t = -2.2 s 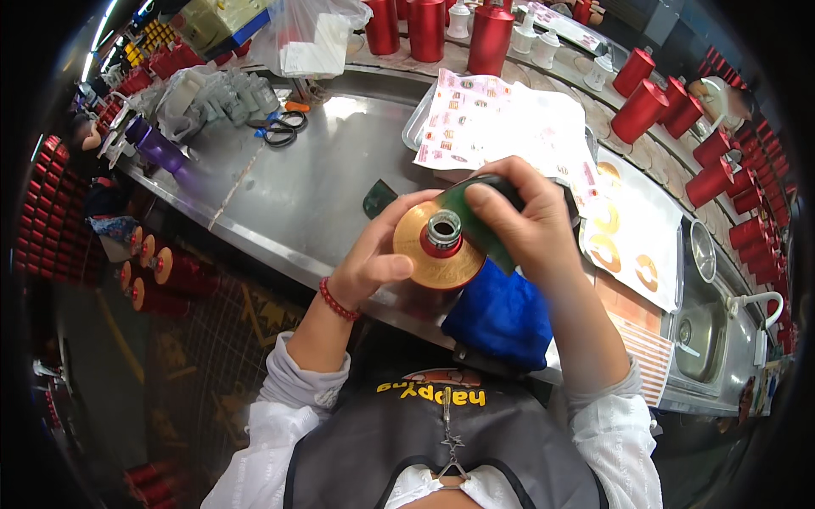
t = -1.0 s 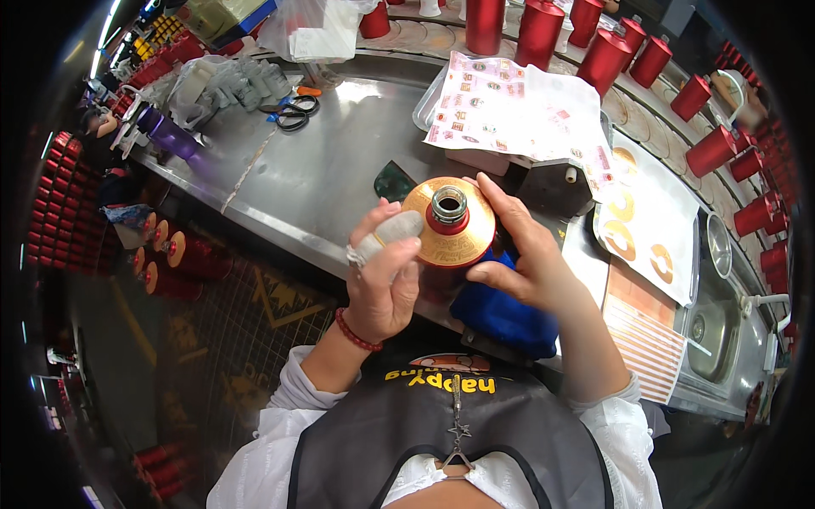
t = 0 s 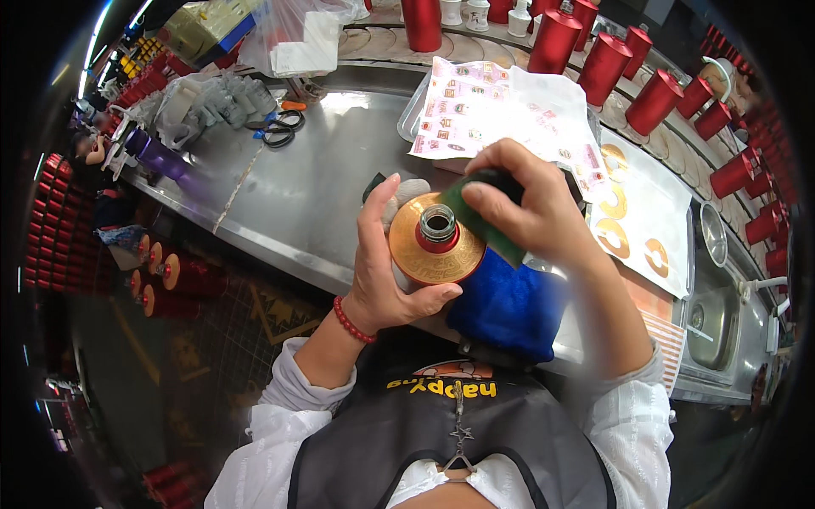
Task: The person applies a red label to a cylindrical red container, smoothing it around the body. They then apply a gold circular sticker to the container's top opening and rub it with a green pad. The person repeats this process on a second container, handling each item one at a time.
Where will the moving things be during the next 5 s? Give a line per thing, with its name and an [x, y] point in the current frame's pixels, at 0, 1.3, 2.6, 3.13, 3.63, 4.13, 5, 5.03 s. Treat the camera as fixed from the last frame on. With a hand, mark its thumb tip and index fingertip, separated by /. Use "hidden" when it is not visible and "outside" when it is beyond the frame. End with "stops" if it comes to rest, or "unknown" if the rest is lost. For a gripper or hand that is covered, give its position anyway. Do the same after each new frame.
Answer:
red bottle with gold top: [436, 244] [435, 244] [463, 254] [463, 254] [450, 248] [453, 245] [446, 240] [446, 240]
green scraper pad: [484, 219] [521, 268] [499, 303] [495, 304] [485, 303] [483, 304] [467, 293] [467, 292]
left hand: [461, 292]/[399, 181] [425, 290]/[415, 182] [430, 266]/[476, 205] [435, 263]/[477, 206] [422, 276]/[451, 224] [427, 273]/[450, 230] [427, 275]/[437, 259] [427, 274]/[437, 257]
right hand: [472, 193]/[477, 170] [515, 274]/[523, 254] [497, 301]/[504, 279] [495, 302]/[501, 280] [484, 291]/[488, 275] [481, 292]/[486, 276] [487, 313]/[481, 292] [486, 315]/[481, 293]

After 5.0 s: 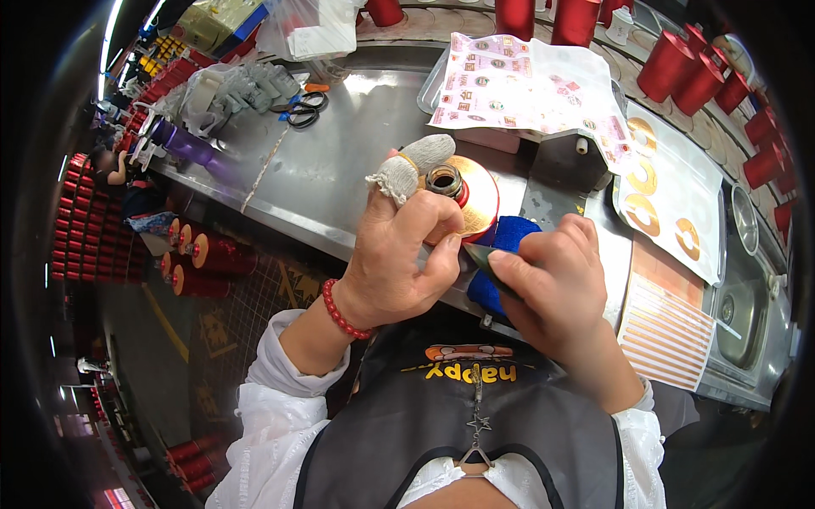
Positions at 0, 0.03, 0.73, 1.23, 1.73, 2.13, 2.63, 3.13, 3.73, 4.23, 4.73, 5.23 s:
green scraper pad: [484, 261] [484, 260] [501, 253] [506, 238] [561, 261] [501, 245] [513, 239] [502, 229] [487, 216] [491, 250] [471, 254] [537, 192]
left hand: [445, 242]/[453, 225] [445, 241]/[453, 223] [444, 238]/[453, 223] [441, 242]/[441, 213] [447, 253]/[442, 214] [449, 247]/[437, 209] [443, 248]/[430, 209] [450, 260]/[440, 217] [454, 295]/[469, 283] [472, 259]/[421, 162] [493, 257]/[415, 170] [487, 258]/[418, 170]
right hand: [506, 284]/[498, 260] [505, 285]/[497, 260] [514, 286]/[508, 259] [517, 273]/[508, 245] [554, 282]/[559, 253] [512, 273]/[505, 251] [519, 275]/[511, 250] [565, 262]/[570, 243] [517, 241]/[507, 216] [513, 285]/[501, 268] [498, 287]/[483, 273] [522, 194]/[531, 185]

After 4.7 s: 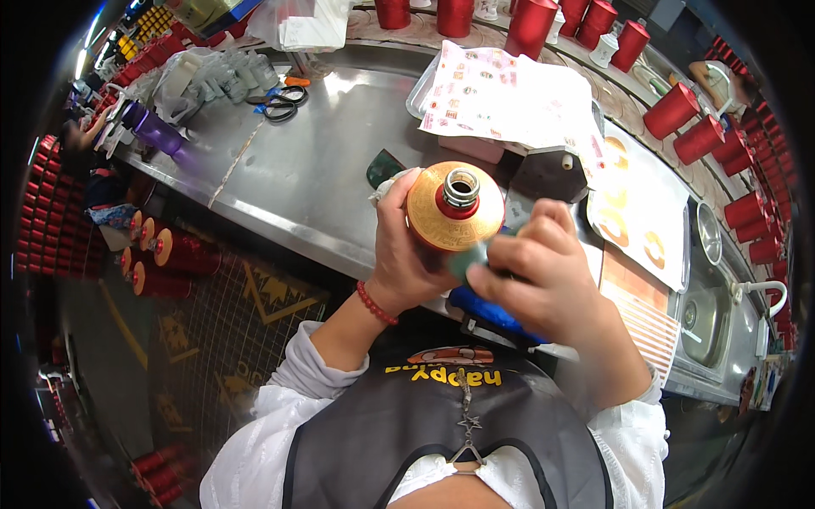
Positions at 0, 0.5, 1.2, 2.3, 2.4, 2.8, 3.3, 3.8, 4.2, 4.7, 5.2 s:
red bottle with gold top: [452, 216] [451, 216] [454, 214] [453, 221] [450, 220] [449, 220] [439, 215] [441, 215] [432, 208] [429, 209] [435, 213]
green scraper pad: [470, 260] [530, 203] [504, 188] [502, 188] [525, 183] [498, 182] [500, 173] hidden hidden hidden hidden
left hand: [482, 263]/[414, 173] [476, 264]/[416, 173] [468, 277]/[486, 273] [457, 282]/[440, 169] [454, 280]/[436, 169] [437, 275]/[447, 167] [432, 240]/[422, 153] [414, 238]/[404, 192] [459, 260]/[502, 244] [449, 273]/[471, 254] [441, 228]/[432, 153]
right hand: [494, 292]/[484, 278] [517, 204]/[523, 196] [493, 166]/[497, 171] [500, 156]/[495, 155] [511, 156]/[509, 155] [487, 157]/[491, 157] [491, 161]/[484, 158] [455, 276]/[458, 159] [439, 252]/[454, 171] [436, 254]/[456, 172] [437, 261]/[460, 176]

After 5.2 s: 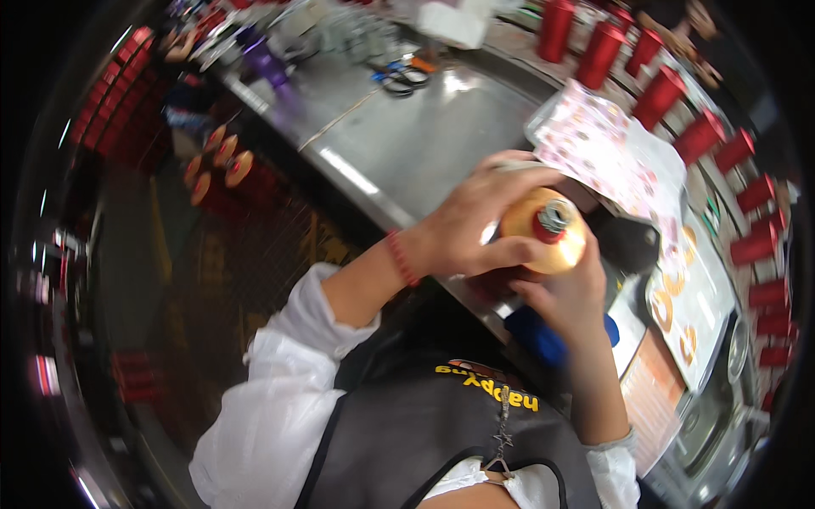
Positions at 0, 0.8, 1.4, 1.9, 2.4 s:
red bottle with gold top: [535, 239] [230, 219] [235, 215] [231, 221] [416, 219]
green scraper pad: hidden [550, 212] [557, 215] [575, 237] hidden
left hand: [544, 256]/[555, 185] [197, 198]/[199, 196] [216, 191]/[204, 195] [210, 200]/[200, 204] [319, 128]/[340, 123]
right hand: [515, 283]/[563, 214] [516, 231]/[561, 152] [532, 221]/[554, 164] [549, 242]/[568, 184] [523, 318]/[545, 264]

